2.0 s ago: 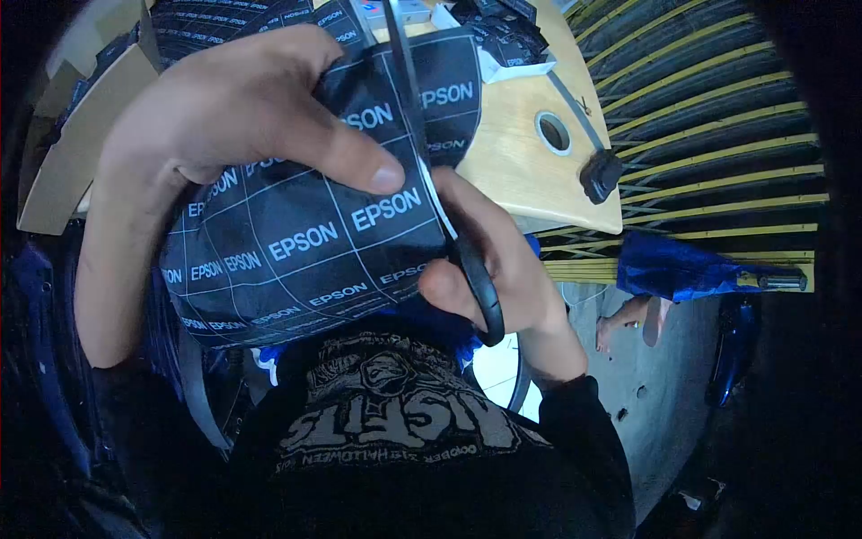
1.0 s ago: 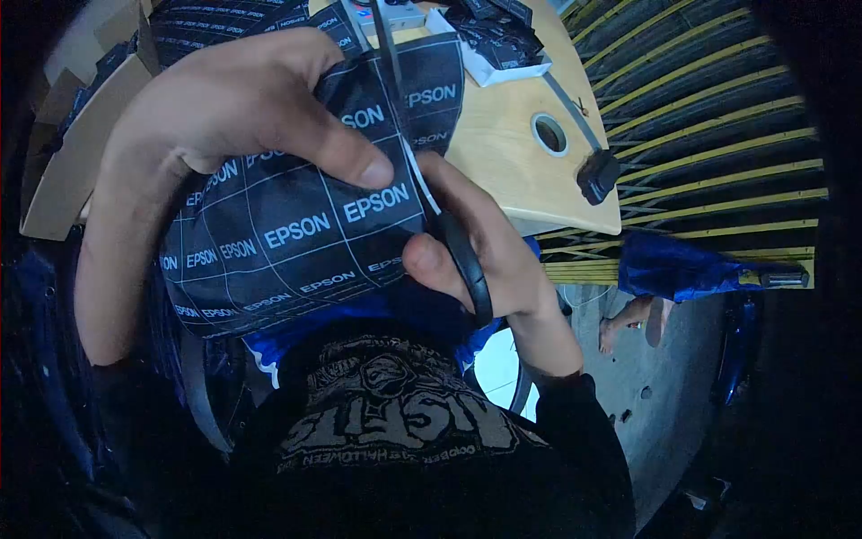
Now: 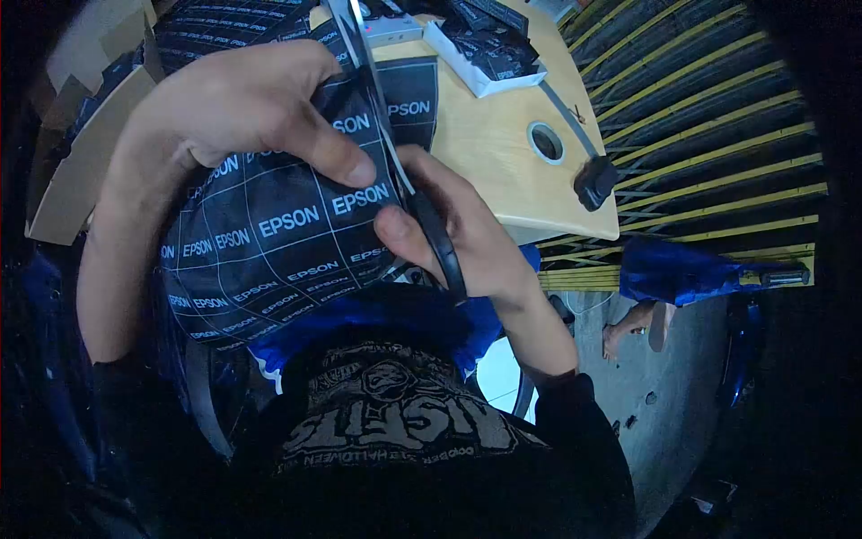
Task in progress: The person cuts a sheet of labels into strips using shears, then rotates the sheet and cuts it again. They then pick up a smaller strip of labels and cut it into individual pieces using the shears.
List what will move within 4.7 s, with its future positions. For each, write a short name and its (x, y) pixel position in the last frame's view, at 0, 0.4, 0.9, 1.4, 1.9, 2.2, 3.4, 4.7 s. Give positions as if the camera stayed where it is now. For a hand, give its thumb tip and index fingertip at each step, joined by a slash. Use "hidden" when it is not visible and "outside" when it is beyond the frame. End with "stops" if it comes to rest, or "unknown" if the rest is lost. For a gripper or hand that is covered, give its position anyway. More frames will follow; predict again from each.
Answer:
black-handled metal shears: (396, 164) (391, 120) (363, 61) (377, 61) (378, 48) (400, 57) (436, 94) (472, 291)
black EPSON label sheet: (292, 216) (282, 177) (276, 112) (294, 113) (285, 114) (289, 104) (321, 149) (351, 152)
left hand: (353, 187)/(374, 127) (350, 130)/(358, 111) (327, 80)/(339, 70) (344, 76)/(355, 68) (345, 75)/(352, 66) (352, 36)/(353, 21) (367, 208)/(381, 214) (381, 211)/(400, 231)
right hand: (369, 229)/(369, 177) (357, 156)/(363, 143) (326, 80)/(337, 92) (349, 66)/(353, 86) (354, 53)/(353, 76) (362, 72)/(365, 66) (409, 133)/(437, 110) (447, 346)/(452, 324)

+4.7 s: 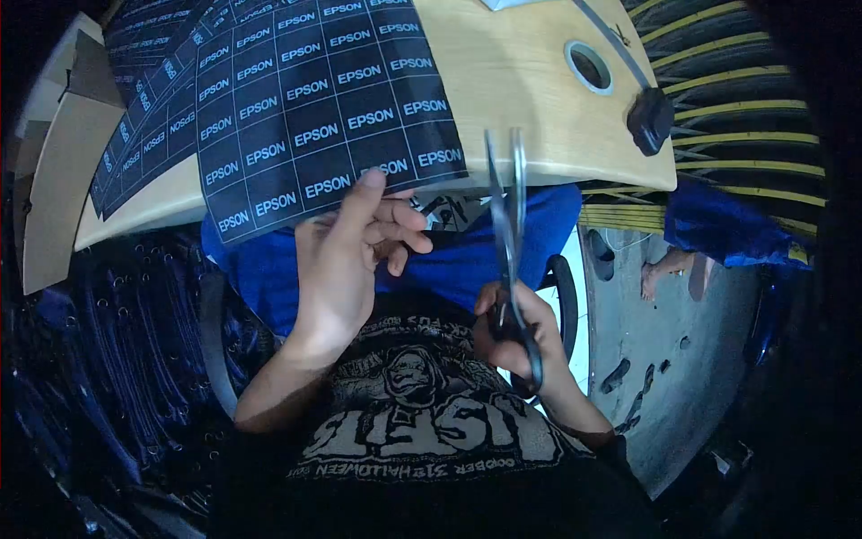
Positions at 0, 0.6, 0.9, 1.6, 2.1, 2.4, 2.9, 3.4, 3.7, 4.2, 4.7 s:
black-handled metal shears: (509, 269) (485, 323) (484, 284) (440, 277) (429, 259) (426, 260) (424, 259) (417, 260) (417, 259) (415, 243) (414, 238)
black EPSON label sheet: (317, 101) (305, 113) (301, 112) (297, 116) (293, 132) (291, 133) (298, 132) stops
left hand: (371, 175)/(404, 196) (376, 181)/(397, 196) (372, 180)/(396, 197) (380, 184)/(393, 207) (385, 195)/(390, 209) (385, 200)/(389, 221) (386, 204)/(389, 221) (384, 210)/(389, 218) (388, 215)/(393, 227) (386, 204)/(390, 213) (387, 212)/(391, 220)
right hand: (476, 346)/(483, 313) (455, 405)/(456, 377) (479, 367)/(465, 333) (410, 357)/(432, 327) (397, 336)/(417, 310) (393, 340)/(413, 308) (389, 335)/(413, 305) (377, 326)/(396, 299) (377, 319)/(396, 295) (376, 304)/(398, 288) (374, 304)/(385, 270)

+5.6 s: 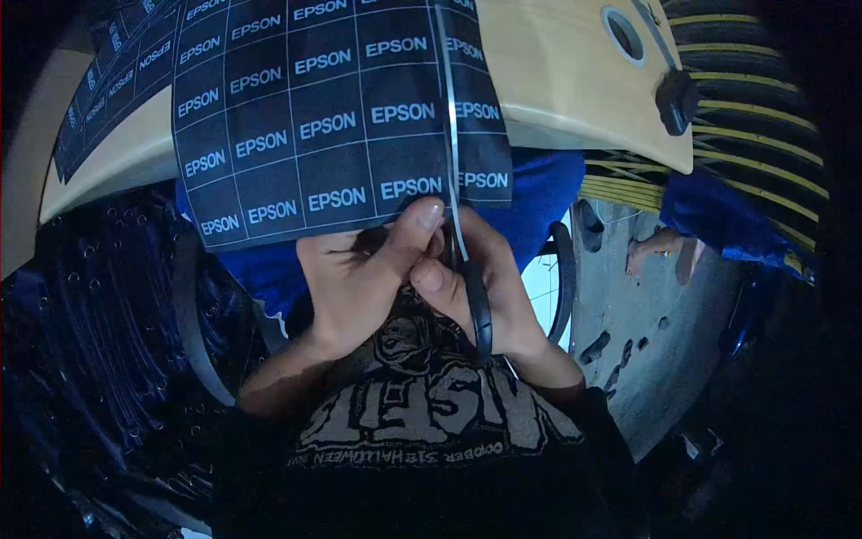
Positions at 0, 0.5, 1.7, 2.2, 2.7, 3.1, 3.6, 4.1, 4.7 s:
black-handled metal shears: (454, 202) (456, 200) (463, 194) (468, 191) (472, 207) (496, 233) (474, 197) (462, 188) (481, 154)
black EPSON label sheet: (326, 92) (325, 102) (334, 107) (335, 110) (336, 105) (338, 103) (325, 112) (316, 120) (329, 96)
left hand: (427, 208)/(425, 203) (431, 221)/(424, 206) (434, 264)/(428, 231) (436, 263)/(430, 224) (395, 246)/(400, 210) (423, 261)/(423, 225) (424, 277)/(434, 232) (417, 281)/(430, 229) (406, 341)/(413, 308)
right hand: (406, 277)/(411, 235) (418, 271)/(410, 248) (421, 263)/(413, 264) (433, 260)/(415, 234) (447, 291)/(435, 266) (500, 351)/(466, 296) (435, 294)/(427, 231) (420, 280)/(418, 229) (439, 239)/(419, 193)

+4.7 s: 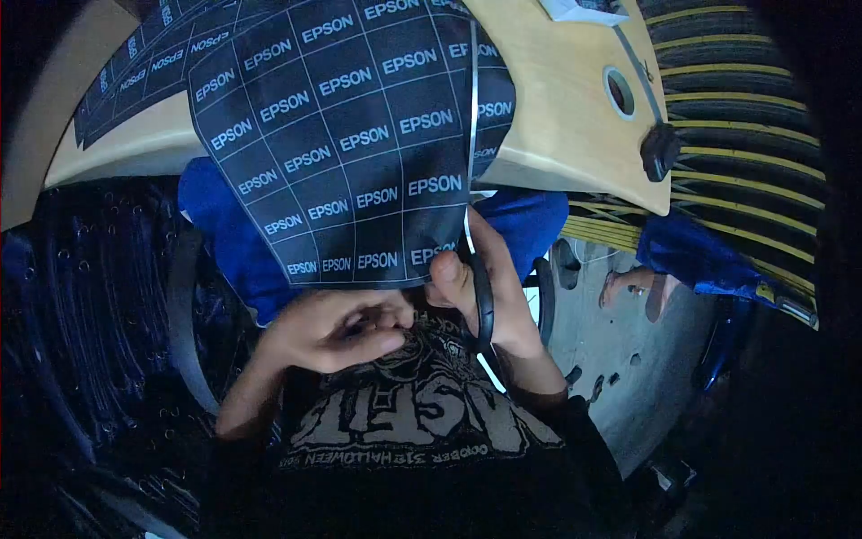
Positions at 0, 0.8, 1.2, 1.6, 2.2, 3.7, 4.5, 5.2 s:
black-handled metal shears: (469, 199) (472, 209) (455, 219) (467, 217) (464, 210) (460, 198) (455, 204) (446, 223)
black EPSON label sheet: (353, 137) (366, 117) (351, 132) (343, 139) (345, 139) (331, 146) (324, 153) (314, 164)
left hand: (393, 352)/(400, 325) (214, 207)/(256, 155) (247, 174)/(224, 135) (233, 180)/(210, 135) (240, 175)/(217, 136) (238, 187)/(208, 145) (231, 196)/(204, 153) (211, 209)/(183, 167)
right hand: (432, 264)/(415, 227) (433, 272)/(432, 256) (433, 311)/(416, 250) (441, 296)/(420, 245) (443, 289)/(414, 239) (437, 292)/(406, 209) (425, 302)/(400, 211) (420, 335)/(396, 236)

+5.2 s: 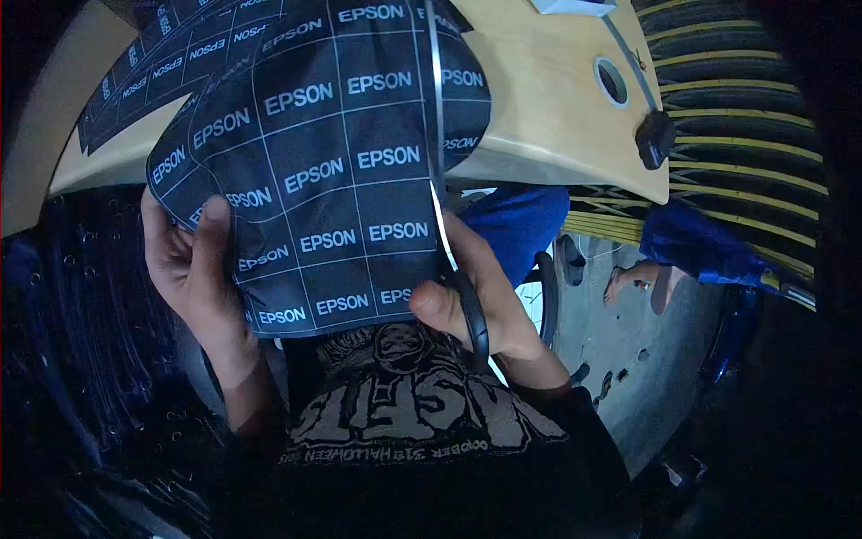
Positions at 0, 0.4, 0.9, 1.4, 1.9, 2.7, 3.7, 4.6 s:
black-handled metal shears: (438, 202) (436, 199) (434, 196) (435, 199) (427, 199) (433, 197) (444, 192) (454, 174)
black EPSON label sheet: (312, 155) (309, 156) (309, 156) (308, 158) (302, 158) (308, 159) (322, 153) (342, 128)
left hand: (215, 199)/(188, 161) (216, 208)/(184, 165) (215, 203)/(186, 161) (215, 202)/(186, 161) (211, 205)/(180, 164) (214, 207)/(179, 164) (205, 201)/(197, 164) (367, 225)/(357, 192)
right hand: (413, 307)/(391, 220) (402, 298)/(384, 207) (408, 300)/(388, 206) (409, 307)/(390, 206) (393, 309)/(384, 201) (403, 306)/(385, 197) (423, 292)/(389, 195) (411, 238)/(400, 185)

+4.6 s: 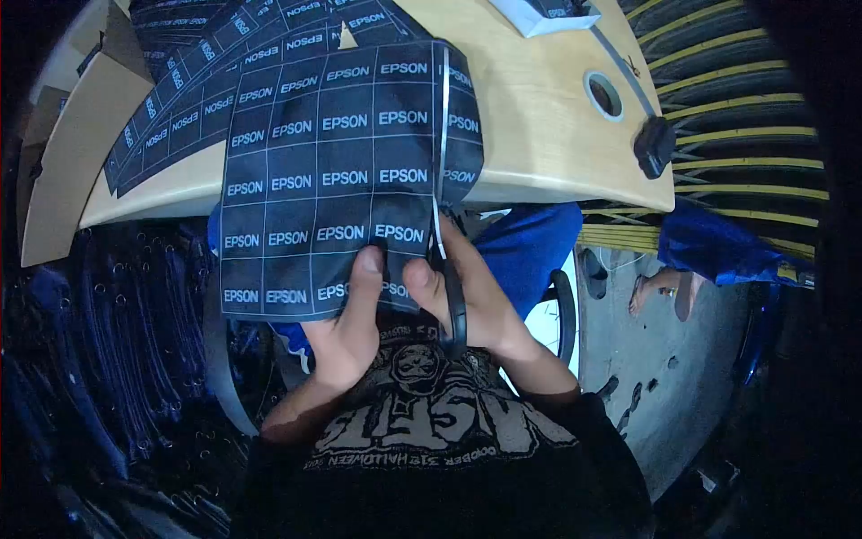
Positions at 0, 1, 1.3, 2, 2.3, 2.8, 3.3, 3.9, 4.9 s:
black-handled metal shears: (436, 213) (437, 229) (440, 220) (446, 216) (444, 216) (429, 232) (433, 216) (425, 206) (414, 196)
black EPSON label sheet: (339, 178) (332, 186) (333, 189) (334, 194) (336, 195) (323, 186) (329, 188) (324, 189) (317, 199)
left hand: (368, 261)/(357, 233) (363, 261)/(364, 244) (366, 273)/(374, 251) (374, 268)/(384, 263) (376, 272)/(387, 264) (356, 252)/(367, 248) (368, 265)/(379, 263) (370, 263)/(373, 254) (356, 272)/(364, 260)
right hand: (398, 273)/(394, 224) (420, 294)/(387, 252) (411, 284)/(397, 226) (421, 290)/(394, 239) (418, 289)/(391, 240) (417, 307)/(384, 237) (406, 285)/(384, 232) (401, 270)/(387, 213) (379, 255)/(373, 215)

